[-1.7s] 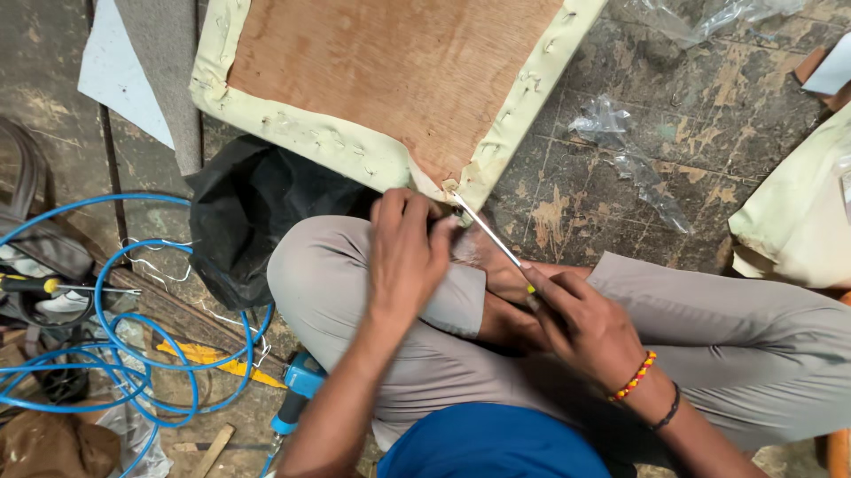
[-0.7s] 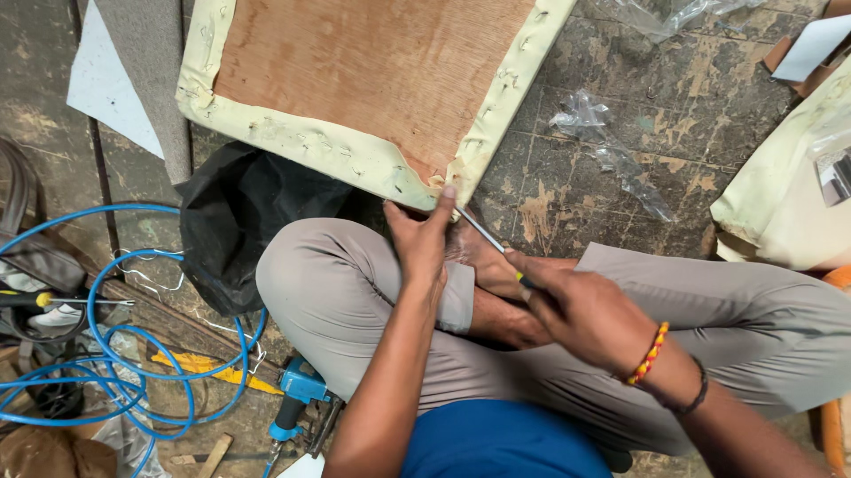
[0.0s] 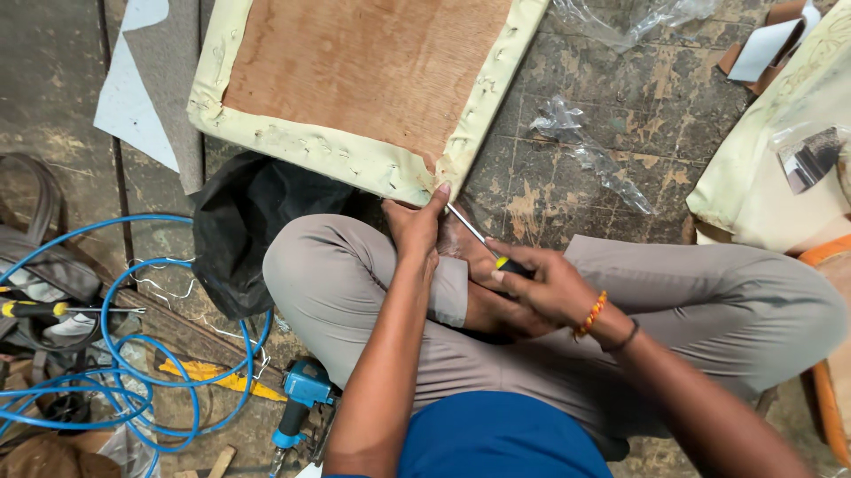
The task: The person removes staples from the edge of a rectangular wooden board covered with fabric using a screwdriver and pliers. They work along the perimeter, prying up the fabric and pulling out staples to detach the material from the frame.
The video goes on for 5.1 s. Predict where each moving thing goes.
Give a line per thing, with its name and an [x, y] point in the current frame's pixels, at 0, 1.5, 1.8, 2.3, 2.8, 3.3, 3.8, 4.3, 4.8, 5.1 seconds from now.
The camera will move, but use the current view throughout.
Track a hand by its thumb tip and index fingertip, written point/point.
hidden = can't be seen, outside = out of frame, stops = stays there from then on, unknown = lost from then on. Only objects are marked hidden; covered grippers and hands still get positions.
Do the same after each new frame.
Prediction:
wooden board with cream fabric edging: [370, 64] [366, 63] [360, 60] [368, 38] [366, 45] [369, 55] [363, 73] stops
screwdriver with black and yellow handle: [495, 256] [513, 203] [511, 205] [496, 199] [538, 176] [528, 224] [518, 225] [506, 232] [507, 207] [512, 221]
left hand: [447, 189]/[412, 179] [403, 189]/[403, 212] [403, 186]/[405, 196] [396, 182]/[399, 180] [405, 173]/[405, 180] [417, 196]/[429, 178] [424, 197]/[418, 192] [400, 163]/[365, 178] [401, 156]/[377, 167] [402, 158]/[377, 169]
right hand: [497, 280]/[486, 243] [536, 224]/[517, 201] [513, 216]/[518, 203] [495, 209]/[498, 195] [532, 194]/[550, 181] [540, 240]/[525, 211] [539, 252]/[511, 218] [529, 265]/[503, 223] [528, 236]/[504, 203] [531, 250]/[511, 212]

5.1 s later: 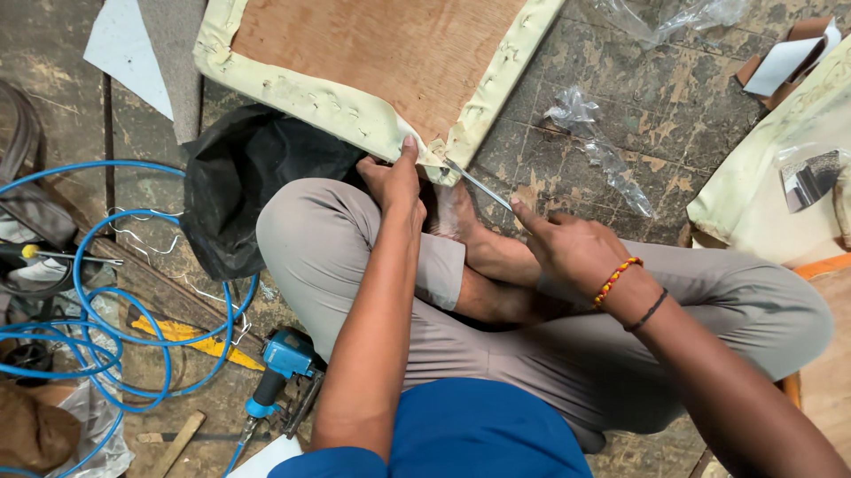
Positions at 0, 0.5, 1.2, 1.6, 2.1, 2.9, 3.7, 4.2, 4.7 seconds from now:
wooden board with cream fabric edging: [379, 46] [375, 57] [374, 43] [371, 22] [382, 10] outside outside outside outside
screwdriver with black and yellow handle: [517, 212] [516, 202] [510, 182] [514, 172] [518, 183] [553, 157] [697, 142] [499, 149] [596, 133]
left hand: [412, 138]/[384, 148] [412, 137]/[395, 141] [409, 137]/[394, 137] [407, 126]/[395, 128] [406, 121]/[399, 125] [453, 140]/[423, 104] [455, 29]/outside [208, 12]/[192, 18] [288, 104]/[257, 132]
right hand: [533, 244]/[518, 204] [534, 228]/[513, 194] [523, 205]/[512, 178] [520, 187]/[515, 171] [500, 195]/[512, 196] [555, 174]/[556, 164] [651, 161]/[669, 151] [470, 147]/[482, 144] [559, 146]/[582, 136]

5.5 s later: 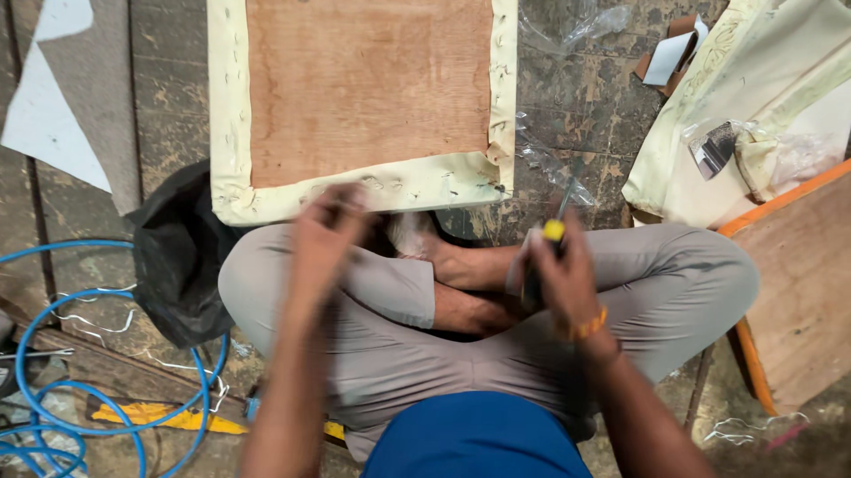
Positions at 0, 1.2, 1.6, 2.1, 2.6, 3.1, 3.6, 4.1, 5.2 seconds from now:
screwdriver with black and yellow handle: [556, 228] [474, 279] [498, 265] [509, 246] [501, 240] [503, 245] [501, 245] [527, 222] [599, 143]
left hand: [358, 206]/[358, 201] [420, 175]/[450, 179] [419, 171]/[450, 171] [425, 178]/[448, 170] [422, 179]/[440, 170] [425, 180]/[443, 171] [425, 179]/[442, 172] [416, 175]/[434, 163] [435, 197]/[441, 196]
right hand: [535, 240]/[550, 207] [469, 294]/[457, 282] [493, 286]/[501, 258] [514, 249]/[495, 250] [494, 256]/[502, 232] [511, 249]/[494, 252] [504, 255]/[496, 252] [534, 240]/[529, 213] [729, 299]/[738, 293]

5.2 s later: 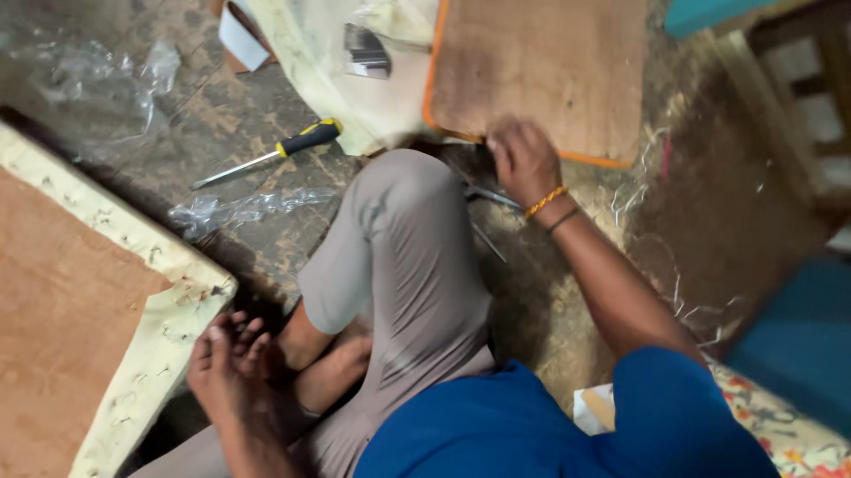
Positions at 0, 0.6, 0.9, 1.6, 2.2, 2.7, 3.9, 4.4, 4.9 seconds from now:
wooden board with cream fabric edging: [73, 319] [73, 319] [73, 319] outside outside outside outside outside outside
metal pincer pliers: [487, 210] [528, 177] [554, 156] [170, 161] [166, 175] [197, 171] [194, 183] [174, 178] [153, 176]
left hand: [214, 330]/[225, 318] outside outside outside outside outside outside outside outside
right hand: [494, 144]/[495, 133] [495, 215]/[489, 197] [556, 178]/[557, 161] [207, 163]/[203, 145] [201, 170]/[214, 163] [229, 177]/[223, 162] [223, 185]/[230, 179] [211, 182]/[213, 175] [197, 164]/[187, 154]

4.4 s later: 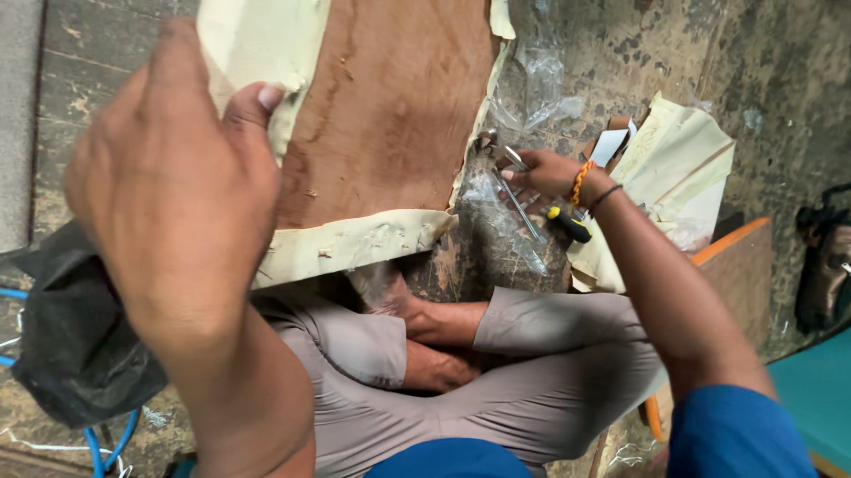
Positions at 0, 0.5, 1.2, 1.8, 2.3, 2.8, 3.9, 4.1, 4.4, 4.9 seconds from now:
wooden board with cream fabric edging: [372, 117] [375, 125] [368, 123] [371, 130] [373, 128] [385, 128] [358, 137] [350, 140] stops
metal pincer pliers: [512, 162] [512, 151] [494, 202] [495, 189] [500, 204] [502, 201] [489, 218] [479, 242] [472, 244] [479, 237]
left hand: [260, 90]/[194, 56] [270, 96]/[197, 35] [260, 96]/[186, 19] [262, 97]/[203, 58] [266, 103]/[208, 78] [283, 100]/[221, 68] [249, 115]/[195, 84] [240, 126]/[192, 93] [229, 126]/[180, 71] [209, 127]/[179, 99]
right hand: [507, 179]/[497, 170] [524, 169]/[510, 149] [489, 210]/[483, 199] [497, 204]/[496, 190] [494, 214]/[487, 199] [498, 198]/[495, 203] [485, 225]/[478, 214] [472, 233]/[470, 232] [468, 245]/[463, 239] [475, 243]/[469, 222]

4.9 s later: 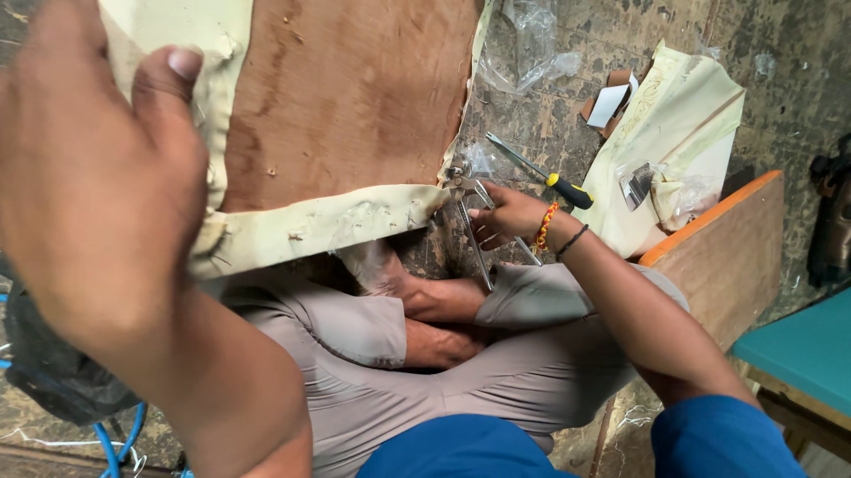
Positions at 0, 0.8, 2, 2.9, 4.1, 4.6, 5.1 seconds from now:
wooden board with cream fabric edging: [326, 104] [294, 85] [275, 79] [301, 88] [297, 92] stops
metal pincer pliers: [476, 207] [489, 187] [480, 215] [504, 200] [456, 194] [488, 213] [519, 213]
left hand: [158, 101]/[119, 71] [73, 11]/[84, 1] [66, 44]/[85, 57] [431, 209]/[429, 204] [409, 217]/[417, 213] [424, 221]/[421, 209] [423, 221]/[426, 216]
right hand: [472, 214]/[465, 192] [481, 202]/[475, 184] [476, 220]/[470, 208] [514, 225]/[509, 203] [481, 220]/[477, 203] [498, 228]/[488, 203] [518, 233]/[505, 204]

